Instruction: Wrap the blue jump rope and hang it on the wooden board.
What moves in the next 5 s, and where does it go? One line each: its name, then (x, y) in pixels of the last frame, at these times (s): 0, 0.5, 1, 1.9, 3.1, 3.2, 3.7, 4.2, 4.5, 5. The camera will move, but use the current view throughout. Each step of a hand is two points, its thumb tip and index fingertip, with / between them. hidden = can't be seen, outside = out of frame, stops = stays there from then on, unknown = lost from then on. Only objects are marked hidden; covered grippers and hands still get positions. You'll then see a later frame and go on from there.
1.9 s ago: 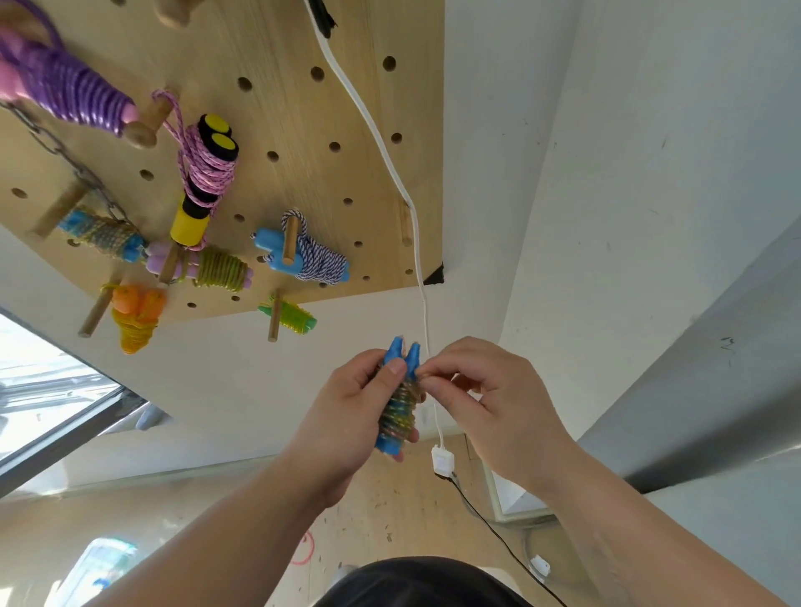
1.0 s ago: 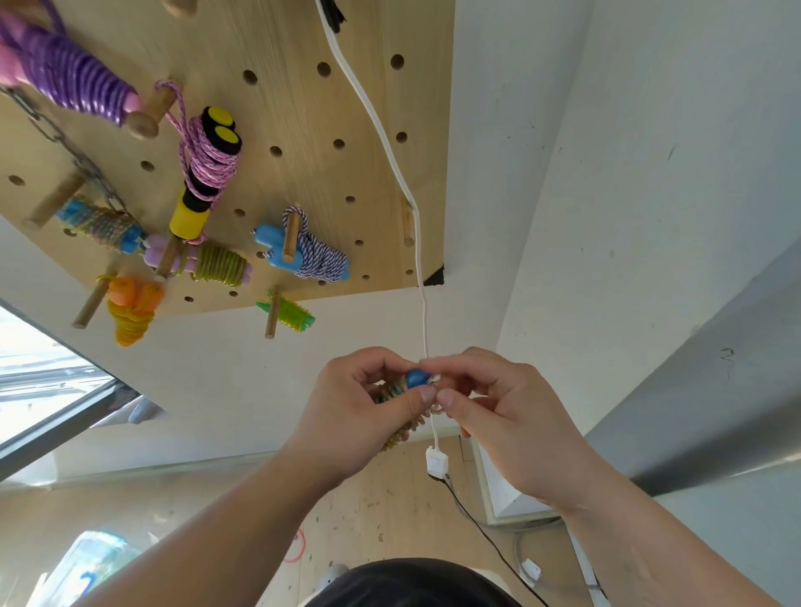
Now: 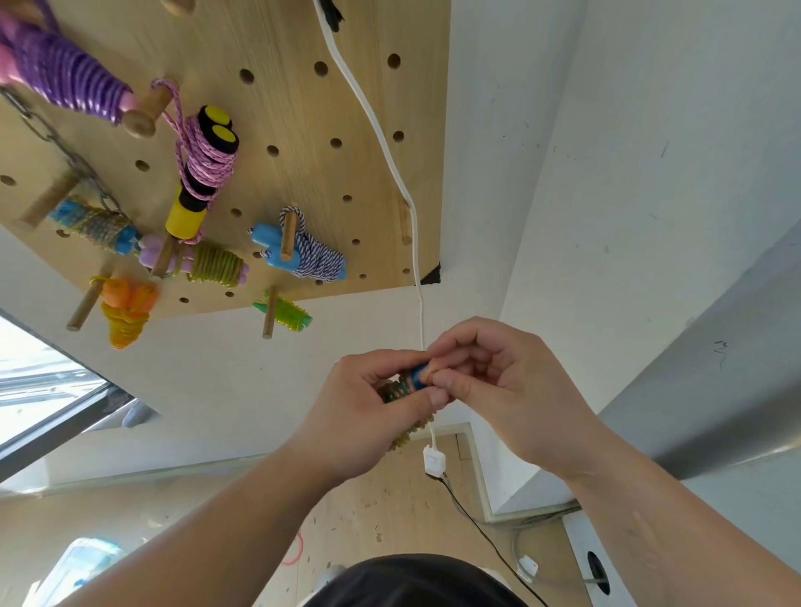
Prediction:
blue jump rope with multicolored cord: (403, 394) (402, 396) (421, 411) (423, 388) (410, 405) (415, 403) (424, 401) (424, 395) (404, 407) (391, 386)
left hand: (443, 390)/(444, 358) (404, 360)/(418, 349) (430, 364)/(452, 347) (437, 361)/(449, 336) (416, 358)/(437, 333) (419, 359)/(439, 349) (423, 351)/(432, 369) (424, 357)/(415, 355) (429, 365)/(424, 355) (397, 356)/(408, 324)
right hand: (436, 373)/(429, 358) (442, 372)/(440, 351) (444, 365)/(438, 329) (452, 367)/(452, 336) (437, 369)/(424, 367) (433, 372)/(427, 363) (436, 365)/(433, 374) (413, 392)/(419, 382) (397, 392)/(409, 387) (427, 370)/(409, 364)

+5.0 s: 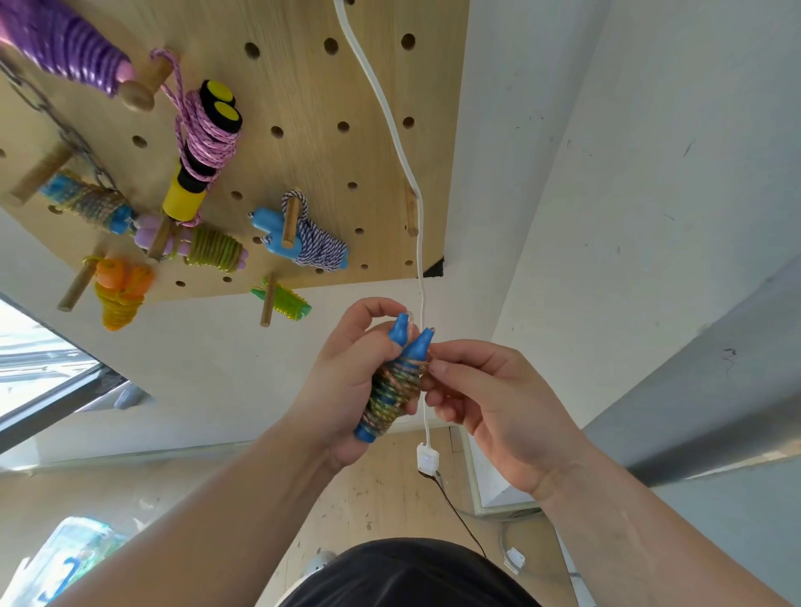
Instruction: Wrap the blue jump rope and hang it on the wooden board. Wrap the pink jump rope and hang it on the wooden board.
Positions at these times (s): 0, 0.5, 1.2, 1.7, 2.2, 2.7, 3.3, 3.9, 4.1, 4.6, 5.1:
blue jump rope with multicolored cord: (394, 383) (402, 398) (392, 379) (386, 373) (403, 325) (420, 273) (417, 260) (408, 247) (405, 244) (401, 228) (399, 228)
left hand: (402, 352)/(413, 320) (411, 379)/(423, 358) (398, 343)/(407, 341) (409, 324)/(392, 326) (390, 303)/(400, 281) (405, 247)/(413, 245) (402, 234)/(408, 230) (406, 240)/(405, 229) (397, 232)/(402, 221) (402, 195)/(387, 177) (402, 190)/(380, 195)
right hand: (432, 367)/(413, 361) (426, 378)/(419, 384) (411, 354)/(402, 363) (403, 340)/(391, 360) (408, 295)/(402, 307) (428, 238)/(426, 245) (429, 225)/(426, 231) (422, 215)/(417, 217) (422, 210)/(416, 211) (420, 183)/(418, 192) (421, 190)/(430, 200)

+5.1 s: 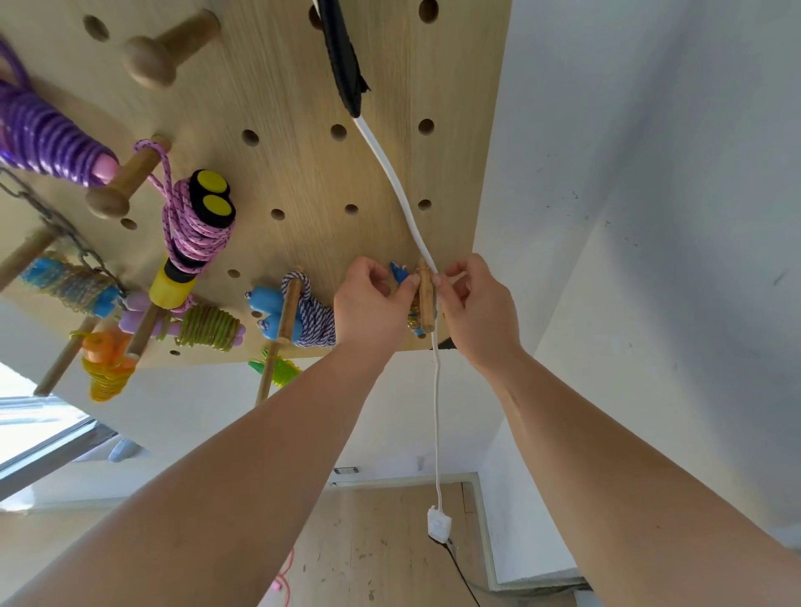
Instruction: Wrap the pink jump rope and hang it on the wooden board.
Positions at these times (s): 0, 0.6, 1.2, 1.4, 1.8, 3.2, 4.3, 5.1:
pink jump rope: (283, 577) (283, 577) (283, 577) (283, 577) (262, 557) (213, 568) (275, 583) (249, 590)
left hand: (416, 273)/(390, 279) (286, 498)/(283, 506) (197, 595)/(194, 583) (226, 589)/(220, 575) (251, 572)/(247, 567) (194, 577)/(184, 593) (229, 591)/(226, 586) (249, 548)/(237, 552)
right hand: (437, 273)/(447, 282) (379, 447)/(383, 445) (251, 574)/(267, 557) (261, 563)/(268, 538) (278, 556)/(274, 539) (235, 578)/(232, 571) (348, 566)/(338, 551) (279, 547)/(287, 562)

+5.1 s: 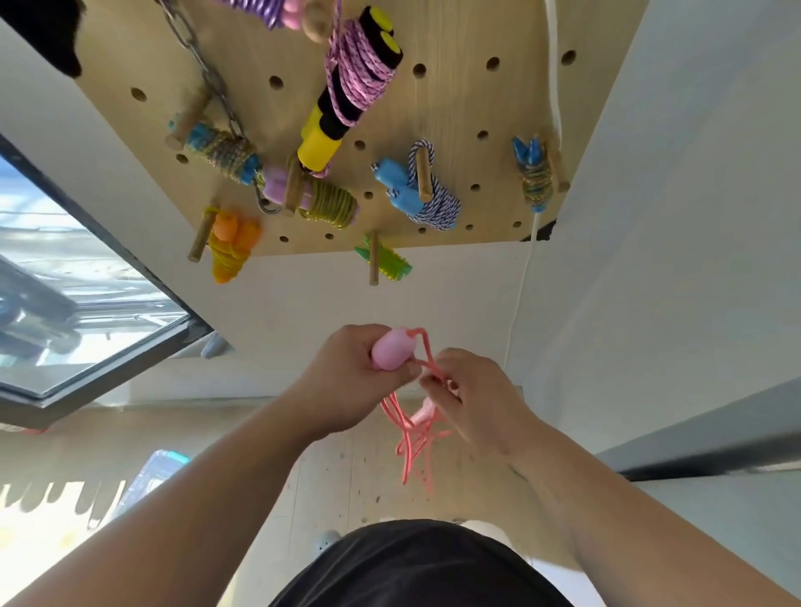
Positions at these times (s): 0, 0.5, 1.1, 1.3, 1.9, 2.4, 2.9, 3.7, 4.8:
pink jump rope: (411, 400) (429, 395) (416, 397) (431, 396) (412, 360) (392, 383) (384, 330) (408, 388) (427, 380)
left hand: (418, 362)/(407, 366) (395, 361)/(378, 371) (454, 334)/(404, 363) (460, 329)/(426, 364) (278, 316)/(277, 327) (383, 232)/(377, 268) (265, 113)/(282, 170) (431, 439)/(427, 371) (415, 333)/(395, 344)
right hand: (424, 377)/(428, 391) (465, 346)/(454, 360) (453, 357)/(481, 326) (457, 346)/(454, 353) (588, 318)/(577, 322) (494, 403)/(502, 391) (442, 448)/(453, 452) (400, 320)/(395, 330) (491, 317)/(493, 327)

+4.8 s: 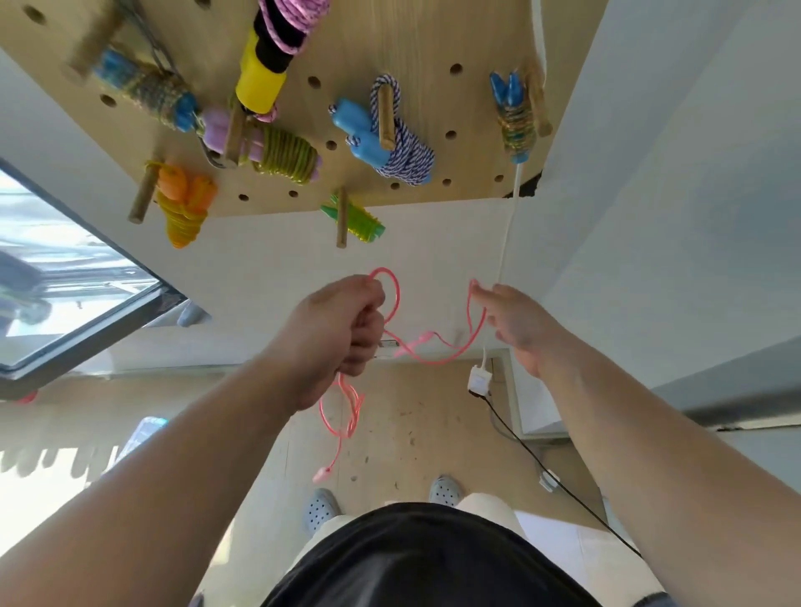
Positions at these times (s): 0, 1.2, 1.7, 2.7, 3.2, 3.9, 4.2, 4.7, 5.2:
pink jump rope: (388, 350) (428, 413) (402, 391) (439, 359) (423, 338) (399, 354) (410, 357) (400, 355) (423, 373)
left hand: (375, 300)/(352, 312) (410, 373)/(422, 373) (359, 339)/(363, 358) (444, 366)/(431, 368) (422, 296)/(422, 293) (389, 324)/(393, 330) (400, 316)/(409, 318) (387, 324)/(392, 333) (410, 337)/(447, 338)
right hand: (465, 282)/(469, 291) (429, 327)/(407, 362) (432, 346)/(438, 366) (487, 298)/(476, 283) (428, 390)/(430, 412) (470, 333)/(472, 350) (433, 358)/(442, 384) (444, 342)/(461, 363) (432, 338)/(418, 352)

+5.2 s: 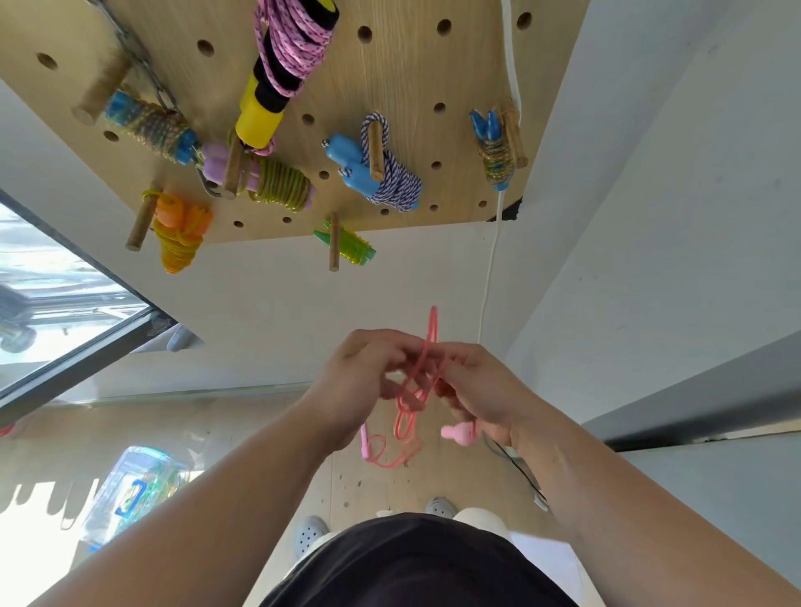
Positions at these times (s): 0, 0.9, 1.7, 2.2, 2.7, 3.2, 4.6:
pink jump rope: (416, 390) (416, 371) (411, 369) (412, 376) (422, 370) (394, 363) (410, 342)
left hand: (403, 355)/(438, 356) (407, 337)/(400, 359) (432, 331)/(397, 330) (427, 362)/(415, 349) (409, 379)/(425, 385) (350, 386)/(323, 402) (319, 436)/(318, 418)
right hand: (423, 356)/(410, 370) (446, 369)/(439, 388) (428, 362)/(430, 380) (444, 323)/(446, 333) (457, 324)/(454, 335) (525, 309)/(534, 340) (675, 167)/(658, 180)

